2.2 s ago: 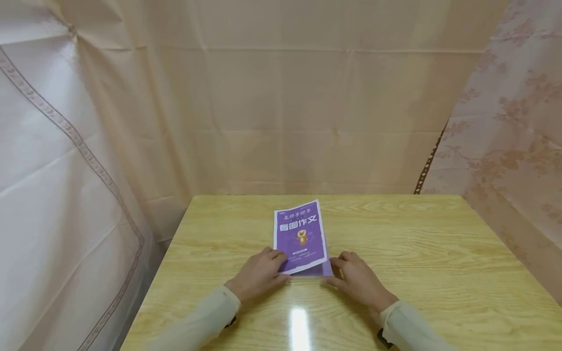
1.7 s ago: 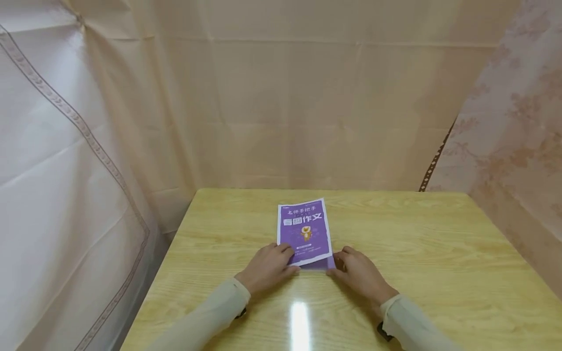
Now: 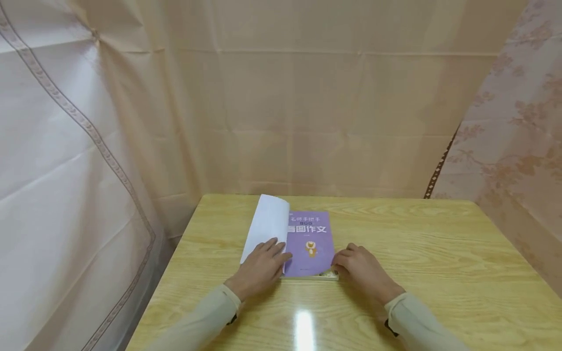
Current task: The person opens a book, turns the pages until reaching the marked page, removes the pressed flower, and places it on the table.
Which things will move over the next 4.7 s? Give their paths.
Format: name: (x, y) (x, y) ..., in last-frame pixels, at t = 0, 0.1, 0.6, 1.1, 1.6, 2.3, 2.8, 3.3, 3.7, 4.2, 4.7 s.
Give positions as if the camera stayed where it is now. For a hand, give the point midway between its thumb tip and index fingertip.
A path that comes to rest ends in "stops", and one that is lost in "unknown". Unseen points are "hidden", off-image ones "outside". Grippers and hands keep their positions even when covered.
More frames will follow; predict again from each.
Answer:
left hand: (285, 262) (287, 264) (291, 269) (288, 252) (283, 263) (288, 256) (284, 259) (287, 264) (293, 270) (287, 248) (286, 248)
right hand: (334, 267) (334, 265) (326, 253) (328, 268) (327, 274) (328, 276) (329, 275) (329, 272) (329, 268) (329, 263) (327, 275)

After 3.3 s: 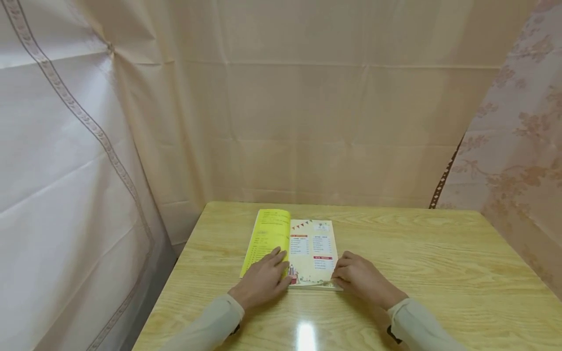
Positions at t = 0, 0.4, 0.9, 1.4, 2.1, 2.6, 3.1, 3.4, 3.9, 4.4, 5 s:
left hand: (291, 272) (297, 277) (291, 255) (290, 255) (297, 278) (296, 272) (292, 256) (290, 271) (293, 278) (297, 279) (291, 266)
right hand: (333, 280) (333, 276) (333, 271) (331, 283) (336, 274) (334, 259) (330, 284) (331, 284) (336, 280) (337, 276) (334, 263)

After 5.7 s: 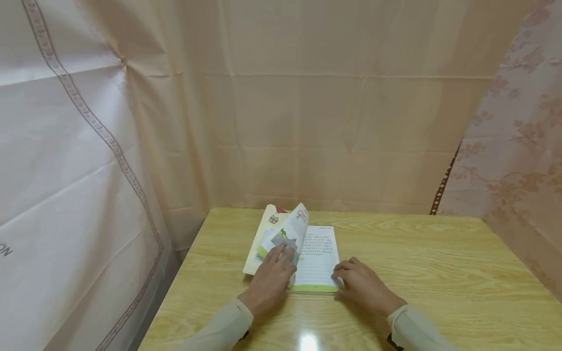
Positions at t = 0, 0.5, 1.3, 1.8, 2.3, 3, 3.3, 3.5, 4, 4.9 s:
left hand: (291, 274) (298, 282) (289, 268) (289, 275) (292, 280) (299, 288) (298, 288) (298, 283) (292, 262) (301, 286)
right hand: (335, 288) (337, 279) (333, 275) (331, 289) (334, 291) (336, 284) (336, 282) (334, 274) (332, 285) (335, 278)

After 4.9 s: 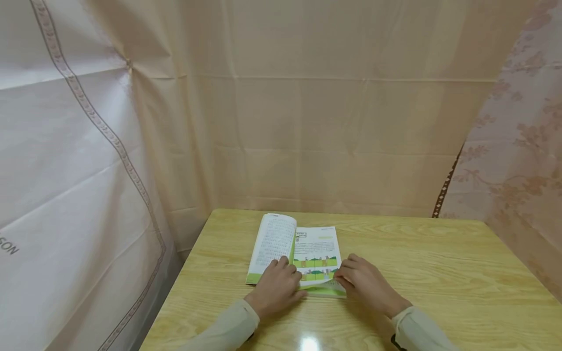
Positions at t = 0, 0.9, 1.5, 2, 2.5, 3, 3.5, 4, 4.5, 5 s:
left hand: (302, 287) (297, 266) (291, 279) (297, 284) (288, 270) (289, 276) (290, 277) (298, 287) (299, 287) (295, 271)
right hand: (336, 280) (332, 288) (333, 290) (333, 276) (334, 280) (332, 292) (334, 288) (337, 287) (332, 278) (331, 270)

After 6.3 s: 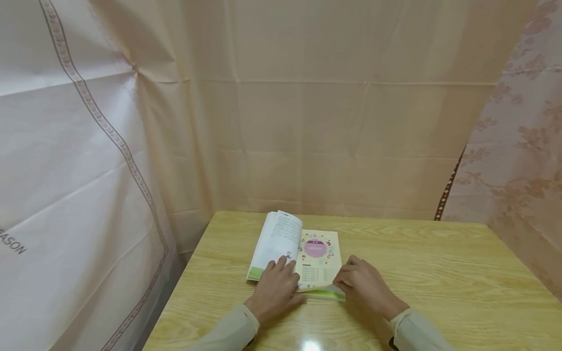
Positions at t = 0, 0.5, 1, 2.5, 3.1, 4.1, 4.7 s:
left hand: (301, 291) (300, 288) (296, 281) (301, 289) (296, 264) (289, 275) (301, 287)
right hand: (335, 284) (336, 284) (334, 269) (334, 279) (332, 281) (336, 289) (333, 279)

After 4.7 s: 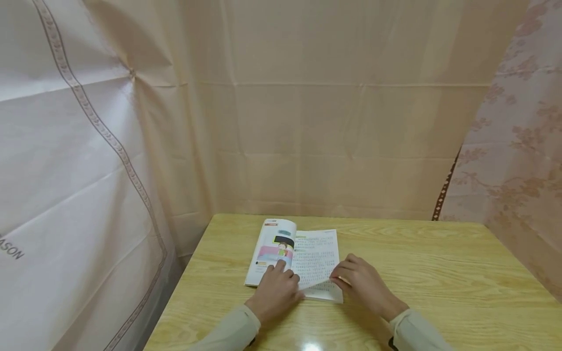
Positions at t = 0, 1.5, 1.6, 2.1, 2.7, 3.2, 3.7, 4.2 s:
left hand: (300, 289) (293, 270) (293, 273) (297, 290) (294, 262) (292, 273) (283, 271) (288, 277)
right hand: (332, 280) (334, 296) (333, 294) (333, 285) (332, 280) (331, 293) (322, 298) (338, 292)

